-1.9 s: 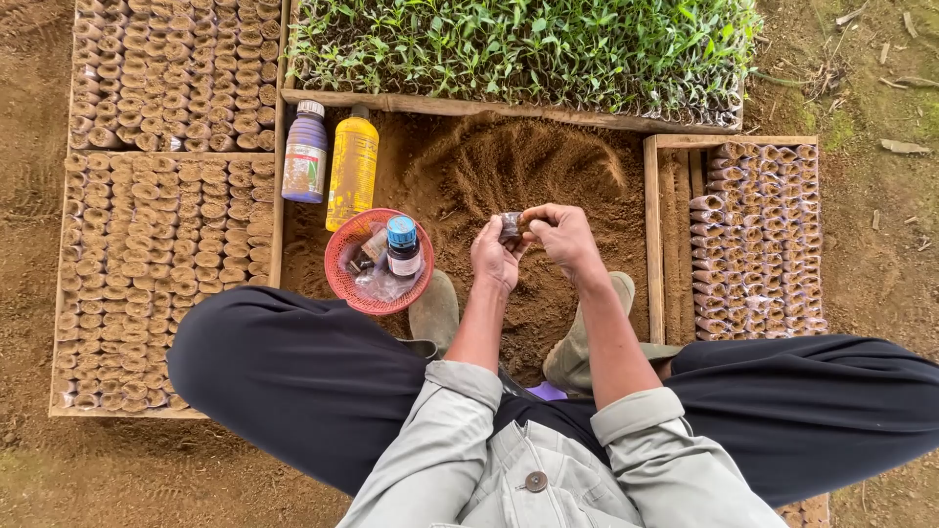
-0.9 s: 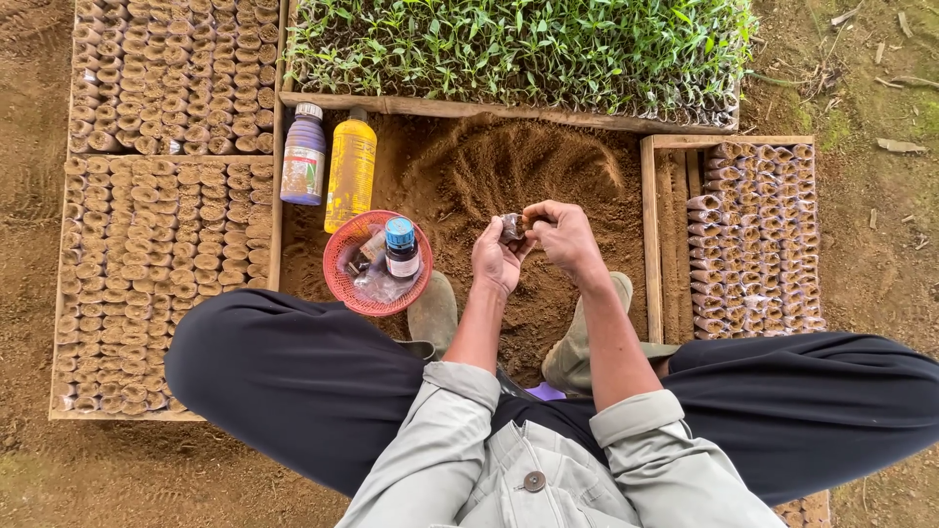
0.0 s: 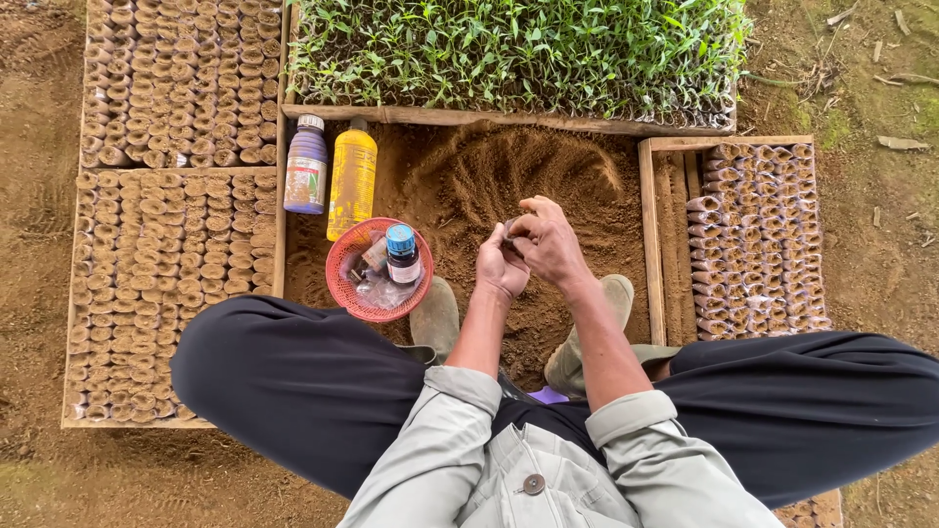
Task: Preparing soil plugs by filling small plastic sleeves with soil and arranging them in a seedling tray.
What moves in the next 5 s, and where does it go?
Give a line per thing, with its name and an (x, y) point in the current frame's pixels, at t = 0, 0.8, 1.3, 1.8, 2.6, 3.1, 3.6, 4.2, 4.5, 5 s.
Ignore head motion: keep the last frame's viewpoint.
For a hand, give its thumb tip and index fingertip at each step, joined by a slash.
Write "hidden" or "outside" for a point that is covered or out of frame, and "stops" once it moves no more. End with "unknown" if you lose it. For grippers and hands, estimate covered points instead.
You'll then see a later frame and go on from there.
small soil-filled plastic sleeve: (512, 239) (509, 225) (530, 221) (520, 220) (523, 224) (527, 224) (523, 228) (523, 228) (526, 226) (529, 223)
left hand: (494, 223)/(510, 221) (494, 217)/(506, 215) (516, 213)/(522, 201) (503, 207)/(513, 199) (511, 214)/(518, 203) (514, 216)/(521, 205) (513, 216)/(521, 210) stops
right hand: (518, 241)/(513, 232) (525, 221)/(525, 212) (509, 282)/(533, 256) (511, 291)/(513, 287) (552, 209)/(540, 204) (550, 207)/(541, 203) (534, 225)/(535, 219) (529, 229)/(535, 225) (528, 234)/(532, 237) (527, 231)/(532, 233)

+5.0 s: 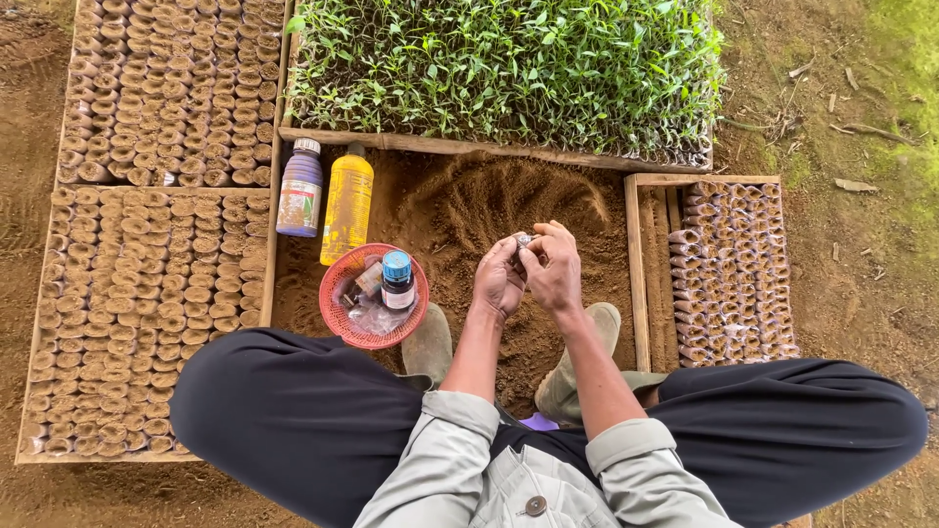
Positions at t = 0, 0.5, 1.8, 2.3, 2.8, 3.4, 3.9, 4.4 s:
right hand: (522, 252)/(527, 254) (534, 242)/(532, 244) (533, 250)/(530, 251) (535, 245)/(531, 250) (536, 243)/(534, 245) (537, 252)/(538, 264) (495, 308)/(518, 299) (513, 303)/(512, 296)

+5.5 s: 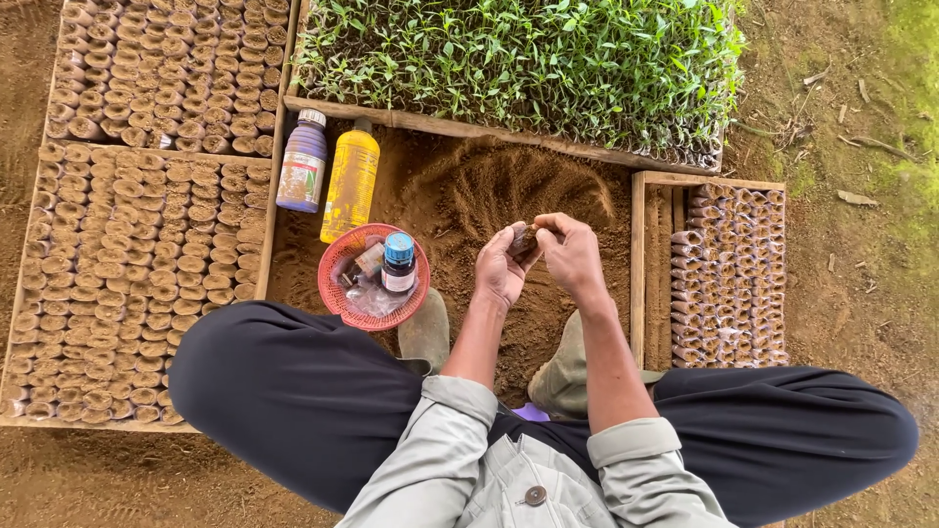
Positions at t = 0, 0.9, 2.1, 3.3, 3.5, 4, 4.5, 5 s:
small soil-filled plastic sleeve: (521, 239) (554, 243) (545, 258) (527, 265) (536, 262) (546, 260) (594, 266) (682, 240)
left hand: (508, 227)/(518, 222) (539, 233)/(552, 229) (523, 243)/(538, 247) (514, 245)/(529, 247) (518, 245)/(532, 246) (532, 241)/(548, 245) (580, 251)/(583, 258) (594, 255)/(589, 257)
right hand: (546, 235)/(535, 224) (547, 251)/(551, 248) (566, 238)/(558, 229) (524, 247)/(529, 233) (533, 245)/(534, 234) (576, 244)/(577, 235) (603, 257)/(596, 249) (685, 242)/(686, 235)

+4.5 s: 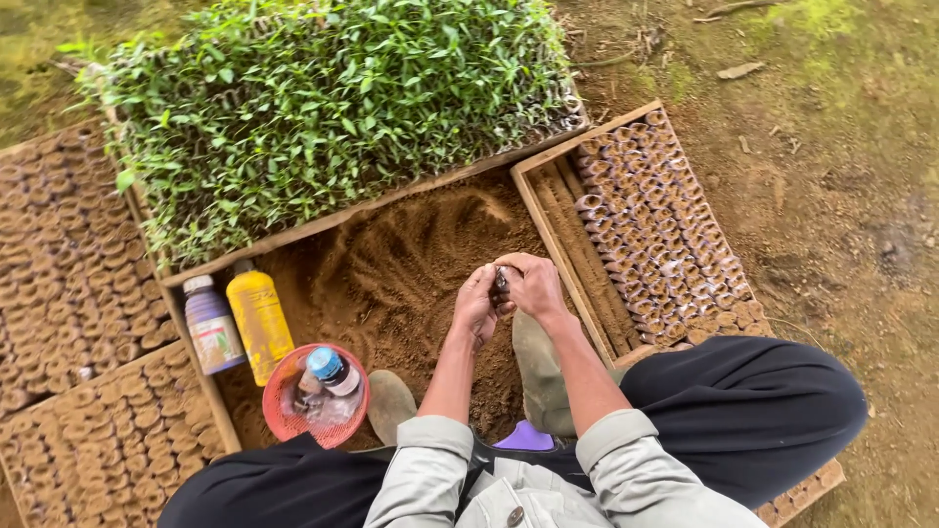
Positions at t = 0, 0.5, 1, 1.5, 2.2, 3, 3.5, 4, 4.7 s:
small soil-filled plastic sleeve: (500, 282) (594, 189) (585, 189) (565, 176) stops
small empty clear plastic sleeve: hidden hidden hidden hidden hidden hidden (309, 363) (366, 315) (398, 293)
left hand: (488, 265)/(496, 270) (506, 260)/(506, 259) (475, 268)/(474, 268) (447, 298)/(452, 297) (393, 319)/(399, 318) (300, 413)/(291, 409) (297, 390)/(293, 387) (354, 310)/(359, 313) (385, 293)/(388, 296)
right hand: (504, 269)/(494, 265) (599, 187)/(597, 180) (591, 187)/(589, 184) (505, 236)/(500, 231) (384, 295)/(391, 293) (318, 368)/(324, 364) (314, 355)/(314, 353) (370, 319)/(372, 318) (407, 288)/(408, 286)

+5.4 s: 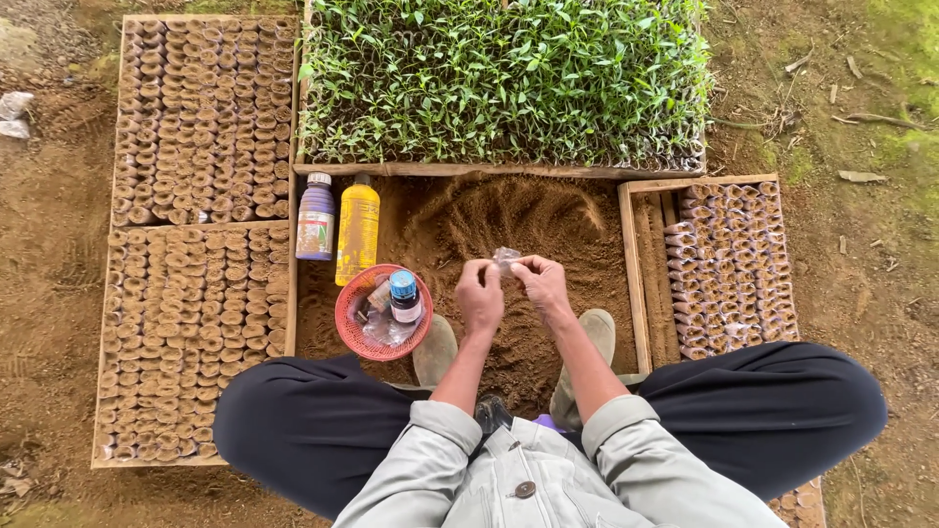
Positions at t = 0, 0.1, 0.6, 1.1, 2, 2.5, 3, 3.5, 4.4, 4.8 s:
small empty clear plastic sleeve: (505, 260) (510, 257) (517, 265) (531, 266) (522, 270) (508, 267) (497, 263) (507, 260) (507, 266) (513, 270)
left hand: (494, 265)/(497, 267) (509, 272)/(509, 263) (515, 274)/(516, 276) (511, 260)/(514, 264) (510, 262)/(514, 261) (496, 256)/(502, 255) (484, 255)/(492, 253) (495, 252)/(502, 251) (494, 256)/(499, 256) (504, 256)/(507, 258)
right hand: (510, 265)/(512, 263) (513, 264)/(515, 262) (514, 267)/(518, 267) (537, 267)/(540, 268) (529, 274)/(527, 273) (540, 256)/(544, 255) (544, 218)/(561, 191) (526, 265)/(527, 246) (540, 265)/(542, 265) (553, 264)/(552, 263)

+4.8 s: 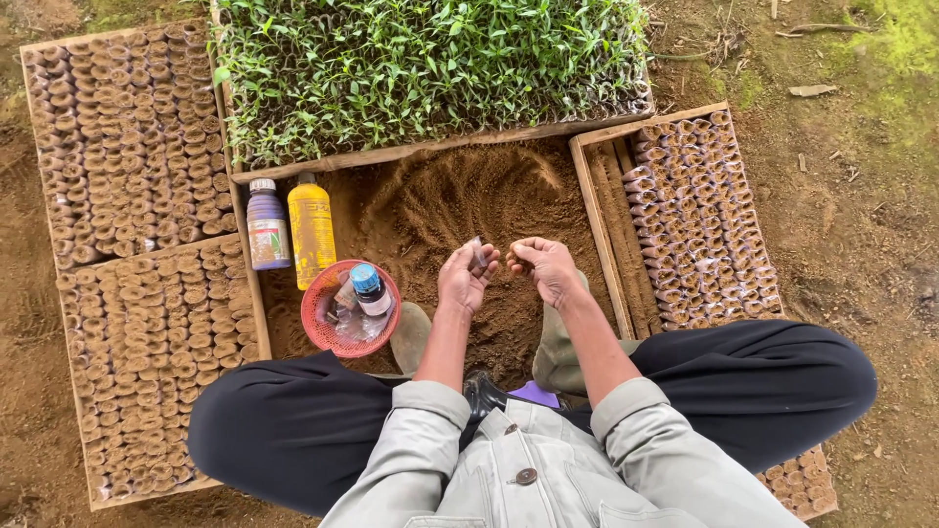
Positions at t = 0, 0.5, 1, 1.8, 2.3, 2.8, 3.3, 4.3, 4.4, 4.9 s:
small empty clear plastic sleeve: (478, 257) (482, 255) (488, 256) (508, 241) (507, 252) (502, 252) (497, 255) (500, 249) (500, 249) (487, 245)
left hand: (466, 243)/(471, 245) (473, 242)/(477, 244) (476, 246)/(480, 246) (507, 249)/(511, 245) (501, 250)/(503, 259) (502, 256)/(504, 257) (496, 259)/(500, 260) (493, 256)/(496, 254) (492, 256)/(494, 254) (481, 251)/(481, 250)
right hand: (516, 245)/(515, 243) (514, 244)/(513, 244) (497, 251)/(500, 253) (508, 246)/(509, 248) (512, 253)/(514, 255) (509, 254)/(511, 258) (512, 243)/(510, 244) (513, 244)/(513, 235) (511, 251)/(513, 243) (492, 247)/(493, 238)

